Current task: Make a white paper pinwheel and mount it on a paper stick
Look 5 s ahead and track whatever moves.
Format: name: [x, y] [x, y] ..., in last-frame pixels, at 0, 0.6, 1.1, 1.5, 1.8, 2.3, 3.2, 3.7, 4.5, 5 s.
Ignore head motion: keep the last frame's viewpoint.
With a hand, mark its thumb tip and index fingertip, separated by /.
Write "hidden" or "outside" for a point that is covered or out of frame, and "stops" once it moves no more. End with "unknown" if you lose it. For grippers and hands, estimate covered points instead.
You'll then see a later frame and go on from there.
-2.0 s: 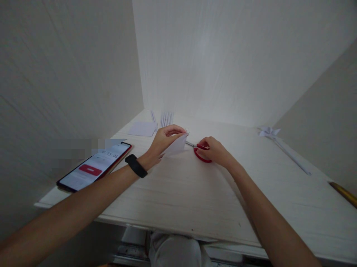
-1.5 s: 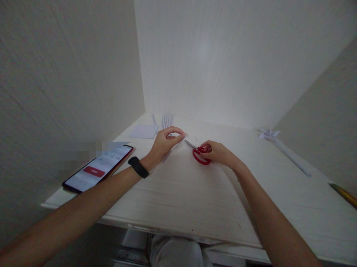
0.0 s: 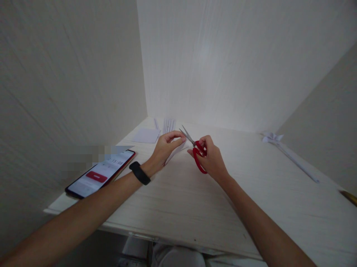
white paper square with diagonal cuts: [177, 151] [178, 149] [178, 151] [178, 152] [178, 152] [179, 151] [179, 158] [185, 161] [183, 152] [191, 158]
red-handled scissors: [196, 148] [196, 147] [195, 148] [196, 148] [196, 149] [197, 150] [199, 154] [202, 154] [203, 157] [203, 157]
left hand: [187, 138]/[185, 140] [186, 137]/[185, 139] [187, 138]/[186, 138] [187, 138]/[186, 138] [187, 138]/[186, 138] [187, 138]/[185, 138] [189, 140]/[185, 140] [188, 143]/[187, 139] [178, 139]/[177, 135] [182, 133]/[184, 138]
right hand: [190, 151]/[200, 146] [191, 150]/[201, 146] [192, 151]/[199, 147] [194, 151]/[200, 147] [195, 151]/[201, 148] [194, 151]/[202, 148] [200, 156]/[202, 153] [200, 155]/[201, 153] [204, 141]/[199, 145] [202, 144]/[201, 146]

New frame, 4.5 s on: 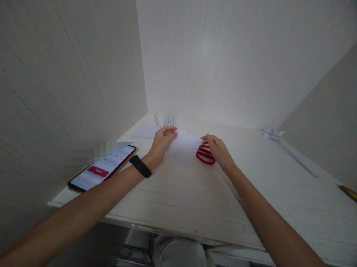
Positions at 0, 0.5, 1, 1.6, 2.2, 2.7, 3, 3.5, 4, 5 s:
white paper square with diagonal cuts: [184, 148] [192, 153] [195, 161] [189, 165] [190, 166] [189, 165] [189, 166] [191, 166] [193, 166] [194, 166]
left hand: [179, 134]/[178, 130] [183, 128]/[185, 134] [193, 148]/[195, 145] [192, 146]/[190, 147] [191, 146]/[192, 148] [193, 146]/[191, 147] stops
right hand: [205, 137]/[200, 141] [204, 139]/[203, 142] [197, 141]/[198, 141] [194, 145]/[194, 144] stops

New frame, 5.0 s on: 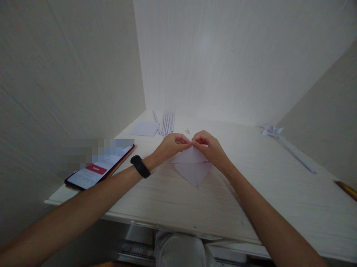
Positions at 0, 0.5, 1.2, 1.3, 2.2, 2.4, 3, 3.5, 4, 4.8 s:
white paper square with diagonal cuts: [194, 163] [192, 160] [194, 158] [196, 160] [195, 165] [192, 165] [193, 166] [191, 160] [175, 156] [175, 150]
red-handled scissors: [205, 155] [205, 155] [205, 155] [205, 155] [205, 155] [205, 155] [205, 155] [205, 155] [200, 150] [203, 134]
left hand: [193, 146]/[190, 146] [191, 145]/[189, 145] [192, 142]/[191, 142] [194, 142]/[192, 143] [195, 143]/[189, 147] [195, 143]/[187, 144] [195, 145]/[193, 142] [196, 145]/[194, 143] [191, 139]/[190, 141] [189, 132]/[185, 132]
right hand: [192, 142]/[193, 144] [192, 143]/[193, 144] [196, 138]/[194, 142] [196, 140]/[194, 142] [193, 143]/[194, 142] [193, 143]/[194, 143] [194, 142]/[196, 144] [193, 140]/[195, 143] [199, 143]/[199, 142] [200, 137]/[202, 134]

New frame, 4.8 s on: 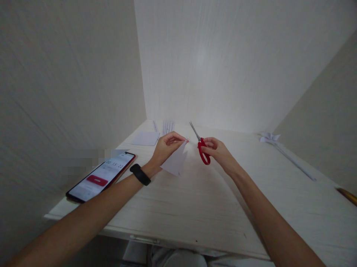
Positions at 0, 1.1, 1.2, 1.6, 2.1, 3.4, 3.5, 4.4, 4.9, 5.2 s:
white paper square with diagonal cuts: [175, 159] [177, 161] [178, 163] [178, 162] [177, 163] stops
red-handled scissors: [201, 144] [198, 150] [200, 150] stops
left hand: [187, 141]/[184, 141] [189, 146]/[186, 145] [190, 146]/[187, 146] [190, 145]/[187, 144] [190, 147]/[186, 146] [192, 149]/[189, 148] stops
right hand: [199, 146]/[201, 143] [189, 154]/[201, 148] [190, 152]/[202, 147] [190, 153]/[202, 147] [192, 153]/[201, 148] [197, 156]/[202, 150] stops

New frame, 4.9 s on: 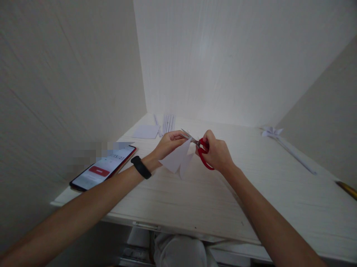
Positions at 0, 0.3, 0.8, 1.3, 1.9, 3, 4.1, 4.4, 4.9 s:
white paper square with diagonal cuts: [177, 159] [177, 158] [177, 158] [177, 158] [180, 155] [183, 159] [187, 161] stops
left hand: [192, 140]/[190, 140] [192, 140]/[190, 140] [192, 140]/[190, 140] [192, 140]/[190, 139] [193, 141]/[192, 140] [188, 144]/[188, 141] [189, 144]/[188, 142] [188, 145]/[187, 143] [188, 150]/[188, 144]
right hand: [198, 149]/[203, 143] [199, 149]/[203, 142] [199, 148]/[203, 142] [198, 149]/[203, 142] [198, 148]/[202, 142] [204, 147]/[206, 144] [199, 148]/[203, 147] [202, 142]/[202, 141] [187, 147]/[187, 144]

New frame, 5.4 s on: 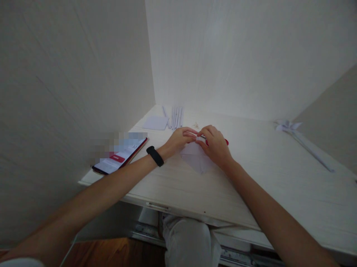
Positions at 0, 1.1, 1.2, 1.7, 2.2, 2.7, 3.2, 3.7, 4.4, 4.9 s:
white paper square with diagonal cuts: [197, 154] [196, 157] [196, 156] [195, 155] [193, 141] [195, 136] [200, 145] [197, 149] [196, 153] [197, 153]
left hand: [196, 140]/[199, 135] [197, 142]/[199, 136] [198, 143]/[200, 137] [198, 146]/[201, 140] [192, 133]/[189, 122] [193, 130]/[188, 115] [198, 135]/[197, 134] [201, 138]/[199, 138] stops
right hand: [197, 139]/[197, 137] [201, 137]/[201, 139] [202, 136]/[202, 139] [201, 136]/[202, 139] [214, 128]/[210, 128] [211, 130]/[211, 132] [212, 130]/[211, 132] [204, 136]/[204, 136] stops

